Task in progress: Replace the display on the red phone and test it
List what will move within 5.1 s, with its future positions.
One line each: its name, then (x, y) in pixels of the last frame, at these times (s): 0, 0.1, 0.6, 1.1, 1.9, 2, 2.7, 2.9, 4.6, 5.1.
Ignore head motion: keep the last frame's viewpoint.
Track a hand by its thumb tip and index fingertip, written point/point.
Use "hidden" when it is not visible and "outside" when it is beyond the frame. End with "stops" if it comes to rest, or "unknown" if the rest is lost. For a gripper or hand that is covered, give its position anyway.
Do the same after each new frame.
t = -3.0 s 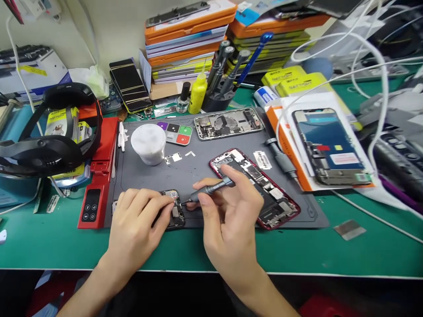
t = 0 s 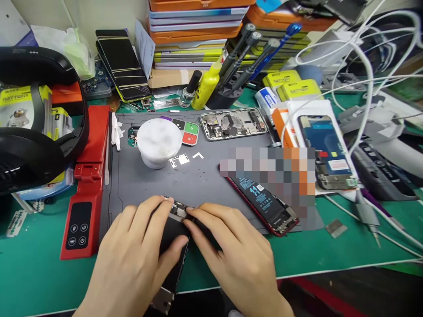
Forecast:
black-backed phone display: (171, 251) (173, 251) (174, 241) (165, 249) (164, 248) (163, 250) (100, 294) outside outside outside
blue-backed phone display: (326, 151) (326, 151) (326, 151) (326, 151) (326, 151) (326, 151) (326, 151) (326, 151) (326, 143) (330, 144)
earpiece speaker with flex cable: (178, 212) (179, 211) (180, 212) (179, 205) (194, 199) stops
left hand: (178, 230)/(170, 202) (174, 223)/(170, 203) (168, 214)/(172, 205) (149, 242)/(146, 209) (146, 280)/(168, 258) (145, 280)/(168, 261) outside outside unknown
right hand: (191, 219)/(189, 211) (192, 218)/(189, 211) (192, 219)/(190, 212) (195, 213)/(192, 210) (229, 239)/(225, 227) (228, 242)/(223, 229) outside/(178, 295) outside (401, 216)/(354, 187) (354, 181)/(339, 163)

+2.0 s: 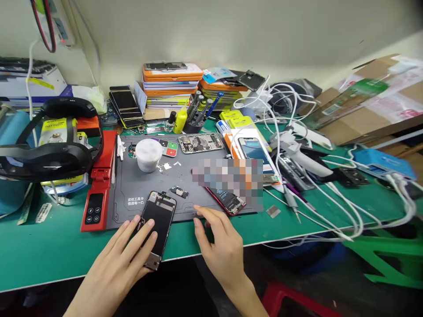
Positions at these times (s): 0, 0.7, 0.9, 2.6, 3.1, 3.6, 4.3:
black-backed phone display: (155, 229) (113, 249) (153, 300) (35, 250) stops
blue-backed phone display: (256, 156) (256, 156) (256, 156) (256, 156) (264, 157) (248, 198) (139, 273)
left hand: (142, 254)/(159, 235) (71, 290)/(91, 279) outside unknown
right hand: (199, 219)/(194, 209) (179, 273)/(164, 246) (171, 284)/(146, 264) (283, 191)/(272, 181) (272, 178)/(268, 168) (308, 226)/(275, 218) (193, 274)/(181, 262)

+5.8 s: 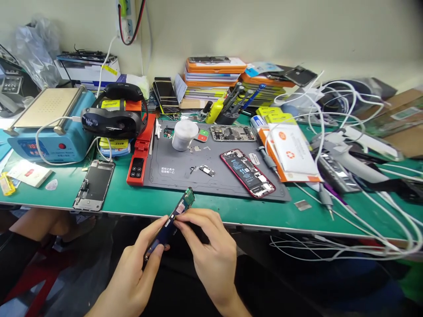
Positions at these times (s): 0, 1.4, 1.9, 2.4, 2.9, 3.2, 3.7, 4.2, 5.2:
blue-backed phone display: (169, 226) (167, 228) (165, 234) (162, 239) (162, 238) (165, 238) (171, 242) (163, 240) (175, 242)
small red film tab: hidden hidden (187, 233) (178, 239) (177, 246) (186, 242) (196, 246) (183, 240) hidden
left hand: (159, 249)/(164, 217) (163, 233)/(162, 211) (161, 238)/(153, 210) (163, 231)/(157, 210) (169, 227)/(156, 216) (173, 227)/(158, 217) (178, 231)/(162, 220) (164, 218)/(163, 213) (135, 219)/(160, 223)
right hand: (180, 218)/(178, 218) (186, 222)/(174, 225) (198, 231)/(198, 236) (187, 242)/(187, 245) (186, 253)/(183, 256) (197, 239)/(195, 245) (203, 246)/(204, 247) (194, 245)/(193, 246) (202, 211)/(214, 236)

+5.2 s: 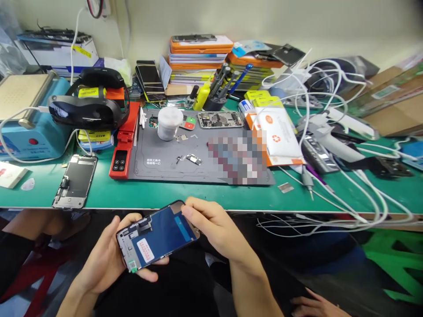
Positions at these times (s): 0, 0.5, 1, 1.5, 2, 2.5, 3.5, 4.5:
blue-backed phone display: (158, 236) (147, 241) (132, 223) (137, 223) (136, 225) (104, 257) (150, 248) (162, 260)
left hand: (118, 216)/(145, 217) (130, 218)/(171, 235) (112, 209)/(144, 205) (116, 210)/(149, 210) (116, 215)/(142, 208) (26, 287)/(99, 208) (169, 279)/(144, 210) (146, 279)/(157, 227)
right hand: (184, 203)/(197, 227) (186, 189)/(175, 195) (162, 245)/(159, 232) (157, 248)/(155, 250) (161, 247)/(156, 241) (143, 281)/(135, 284) (177, 264)/(158, 234) (171, 207)/(189, 228)

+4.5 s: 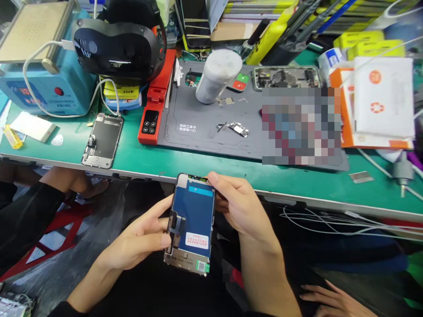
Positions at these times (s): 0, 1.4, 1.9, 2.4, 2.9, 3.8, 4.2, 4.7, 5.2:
blue-backed phone display: (191, 224) (182, 192) (183, 130) (192, 144) (204, 131) hidden hidden (207, 136) (207, 134)
earpiece speaker with flex cable: (238, 129) (238, 129) (238, 129) (231, 122) (198, 115) (203, 126) (204, 124) stops
left hand: (174, 239)/(185, 192) (167, 196)/(166, 166) (180, 137)/(164, 108) (183, 171)/(197, 122) (185, 116)/(188, 104) unknown
right hand: (209, 172)/(222, 199) (253, 183)/(230, 170) (346, 152)/(335, 132) (245, 117)/(239, 121) (209, 114)/(205, 114) (219, 122)/(212, 120) (221, 118)/(212, 120) (223, 114)/(213, 117) (225, 116)/(213, 118)

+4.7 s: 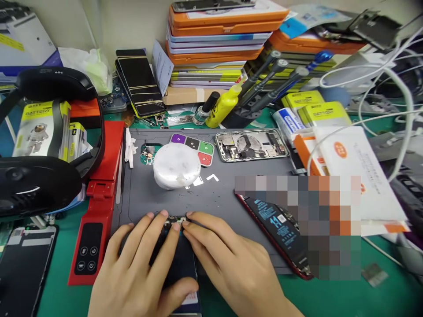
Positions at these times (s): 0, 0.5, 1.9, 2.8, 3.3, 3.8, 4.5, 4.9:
gray precision screwdriver: (405, 255) (405, 255) (405, 255) (414, 233) (378, 225) outside (248, 207) (247, 208)
blue-backed phone display: (180, 267) (180, 265) (175, 282) (179, 286) (175, 283) (173, 282) stops
earpiece speaker with flex cable: (176, 221) (174, 222) (168, 221) (167, 218) (166, 218) (165, 222) stops
left hand: (182, 268)/(177, 228) (169, 260)/(178, 224) (167, 254)/(176, 225) (165, 254)/(184, 225) (164, 252)/(177, 223) stops
right hand: (196, 231)/(183, 226) (199, 232)/(185, 227) (246, 278)/(214, 269) outside (392, 225)/(399, 238) outside (273, 222)/(263, 203) (269, 222)/(262, 202)

